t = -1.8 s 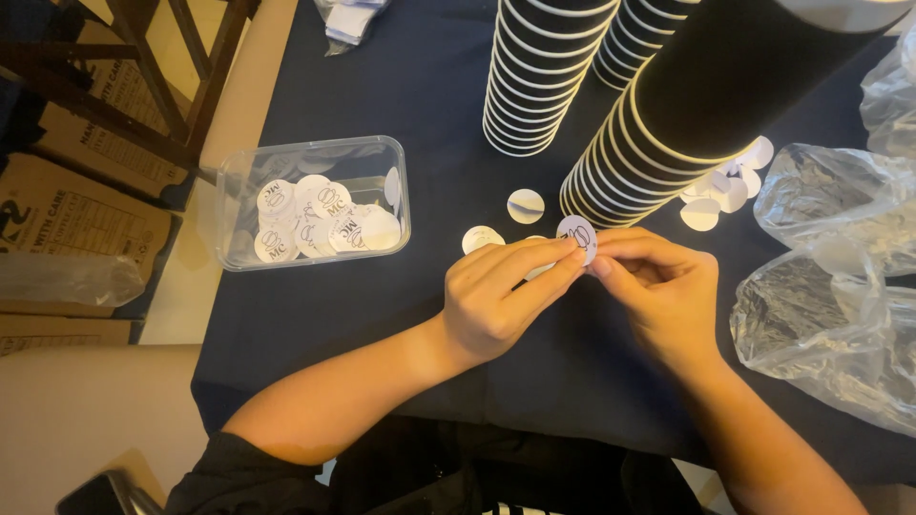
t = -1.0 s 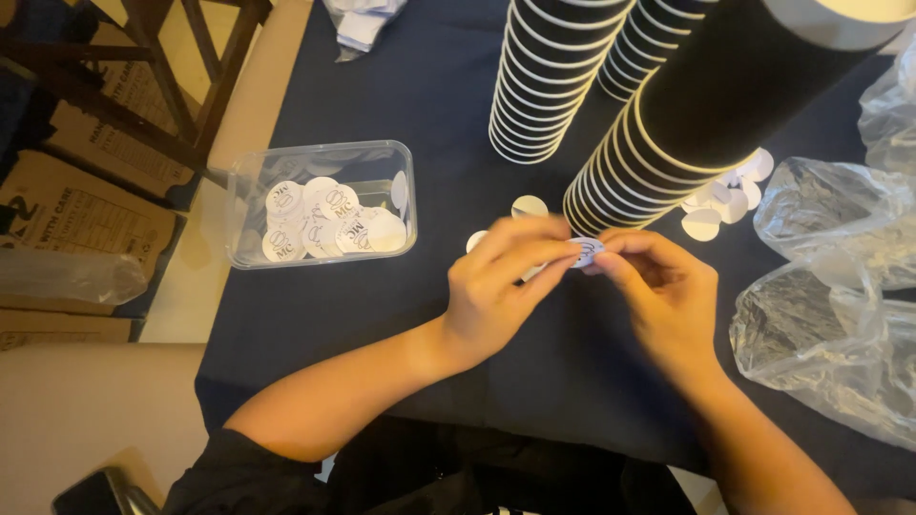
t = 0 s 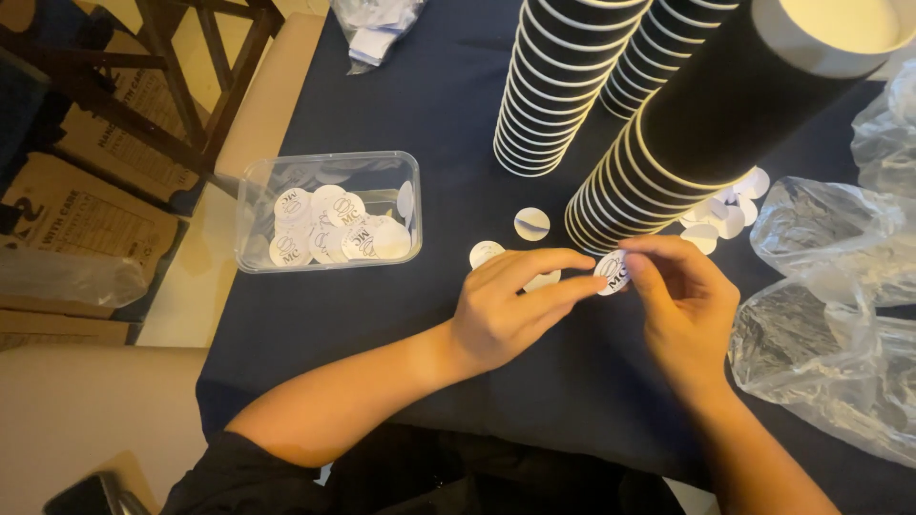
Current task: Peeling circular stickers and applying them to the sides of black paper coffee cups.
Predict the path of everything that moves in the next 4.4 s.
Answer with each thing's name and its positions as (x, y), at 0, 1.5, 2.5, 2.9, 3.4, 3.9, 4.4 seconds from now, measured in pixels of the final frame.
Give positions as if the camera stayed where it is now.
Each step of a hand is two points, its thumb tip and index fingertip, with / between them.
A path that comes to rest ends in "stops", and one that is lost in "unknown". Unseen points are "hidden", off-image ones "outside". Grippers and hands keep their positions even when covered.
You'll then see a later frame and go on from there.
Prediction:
round white MC logo sticker: (613, 272) (586, 253) (590, 254) (598, 261) (594, 263) (596, 258) (585, 271)
left hand: (586, 277)/(597, 279) (582, 274)/(594, 267) (585, 279)/(596, 273) (592, 283)/(592, 272) (581, 277)/(587, 272) (573, 255)/(580, 245) (585, 284)/(572, 228)
right hand: (624, 253)/(628, 240) (594, 278)/(593, 267) (594, 274)/(597, 275) (591, 279)/(597, 277) (582, 284)/(602, 276) (611, 258)/(623, 254) (588, 275)/(603, 248)

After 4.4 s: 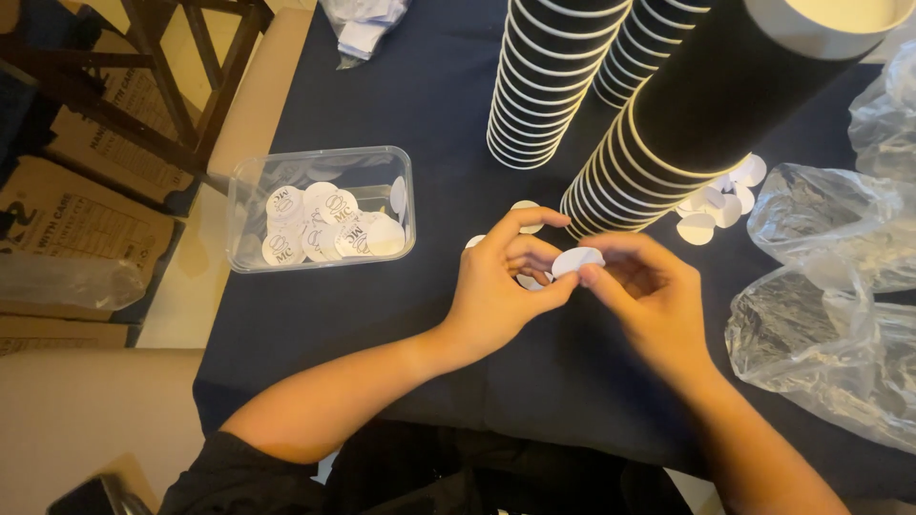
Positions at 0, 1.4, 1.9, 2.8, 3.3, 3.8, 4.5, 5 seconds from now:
round white MC logo sticker: (577, 263) (492, 194) stops
round white MC logo sticker: (532, 276) (536, 281) (551, 283) (578, 255) (558, 252) (584, 262) (572, 247) (569, 242)
left hand: (578, 277)/(564, 220) (503, 211)/(505, 190) (553, 288)/(549, 269) (567, 268)/(577, 267) (565, 262)/(572, 256) (573, 270)/(579, 257) stops
right hand: (581, 267)/(596, 240) (541, 294)/(545, 259) (571, 275)/(572, 267) (603, 261)/(611, 254) (575, 265)/(582, 260) (595, 258)/(602, 254) (586, 268)/(586, 256) (582, 272)/(582, 263)

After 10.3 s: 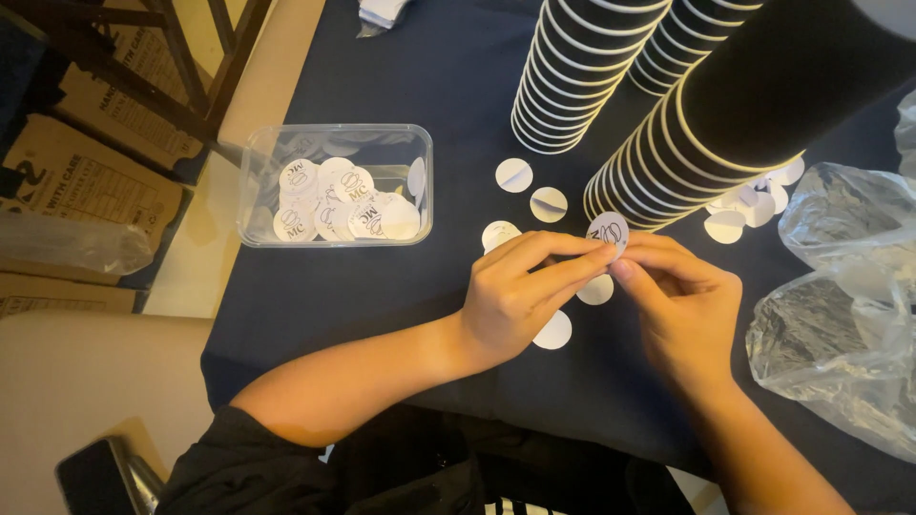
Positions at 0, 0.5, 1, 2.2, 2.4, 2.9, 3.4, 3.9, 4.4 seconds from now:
round white MC logo sticker: (607, 236) (607, 238) (606, 239) (615, 246) (608, 251) (618, 241) (608, 241) (599, 259) (645, 237)
left hand: (602, 259)/(617, 251) (604, 260)/(618, 253) (597, 259)/(619, 252) (608, 263)/(612, 253) (598, 256)/(601, 249) (600, 239)/(605, 235) (617, 276)/(603, 201) (599, 272)/(604, 206) (589, 259)/(608, 216)
right hand: (608, 262)/(614, 253) (612, 263)/(615, 253) (611, 264)/(617, 255) (607, 264)/(614, 261) (608, 266)/(616, 262) (634, 237)/(637, 239) (623, 244)/(640, 238) (609, 258)/(611, 255) (669, 229)/(670, 225)

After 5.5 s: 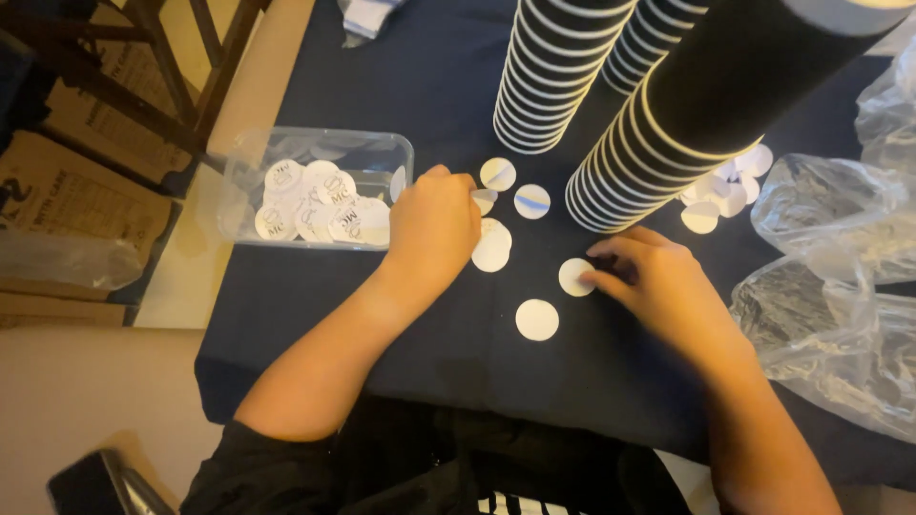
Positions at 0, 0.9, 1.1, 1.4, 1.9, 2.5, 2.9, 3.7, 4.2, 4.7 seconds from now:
round white MC logo sticker: (577, 278) (587, 284) (587, 266) (585, 246) (599, 273) (617, 284) (620, 283) (619, 281) (620, 280) (621, 288)
left hand: (461, 202)/(466, 198) (489, 241)/(485, 224) (491, 291)/(496, 274) (522, 269)/(509, 254) (534, 279)/(515, 268) (532, 283)/(524, 251) stops
right hand: (588, 279)/(592, 258) (588, 292)/(590, 261) (595, 265)/(598, 258) (604, 248)/(601, 238) (611, 282)/(580, 240) (615, 286)/(595, 237) (619, 285)/(597, 236) (623, 283)/(599, 225) (626, 282)/(604, 222) (624, 289)/(603, 237)

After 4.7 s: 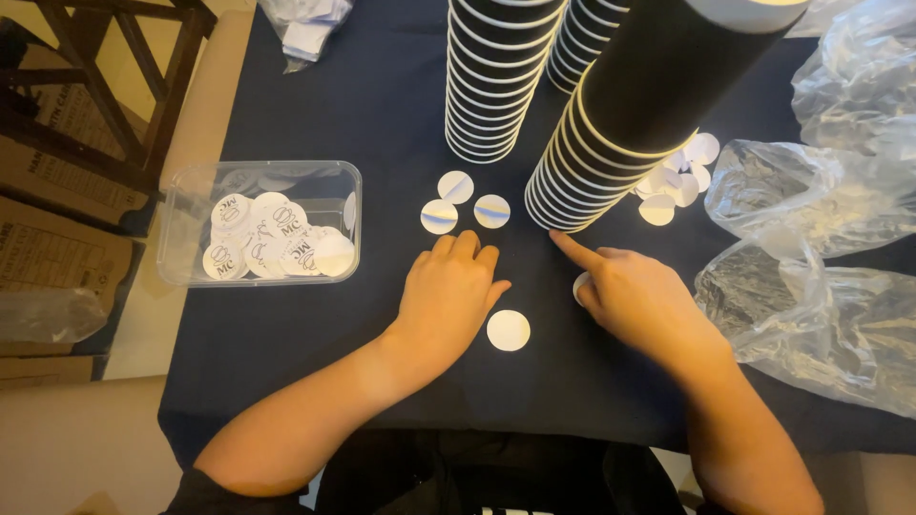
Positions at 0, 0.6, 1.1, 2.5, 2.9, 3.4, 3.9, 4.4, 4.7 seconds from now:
round white MC logo sticker: (585, 289) (585, 290) (583, 288) (601, 278) (604, 277) (612, 270) (623, 261) (567, 260) (549, 241)
left hand: (500, 290)/(486, 258) (500, 290)/(485, 261) (501, 290)/(485, 262) (505, 285)/(480, 271) (504, 284)/(479, 272) (506, 284)/(481, 273) (505, 285)/(480, 274) (553, 290)/(552, 261) (547, 270)/(540, 252)
right hand: (590, 288)/(564, 238) (588, 287)/(562, 235) (587, 285)/(558, 226) (611, 276)/(575, 198) (616, 272)/(582, 189) (627, 261)/(605, 173) (642, 245)/(650, 158) (595, 251)/(582, 266) (579, 259)/(580, 226)

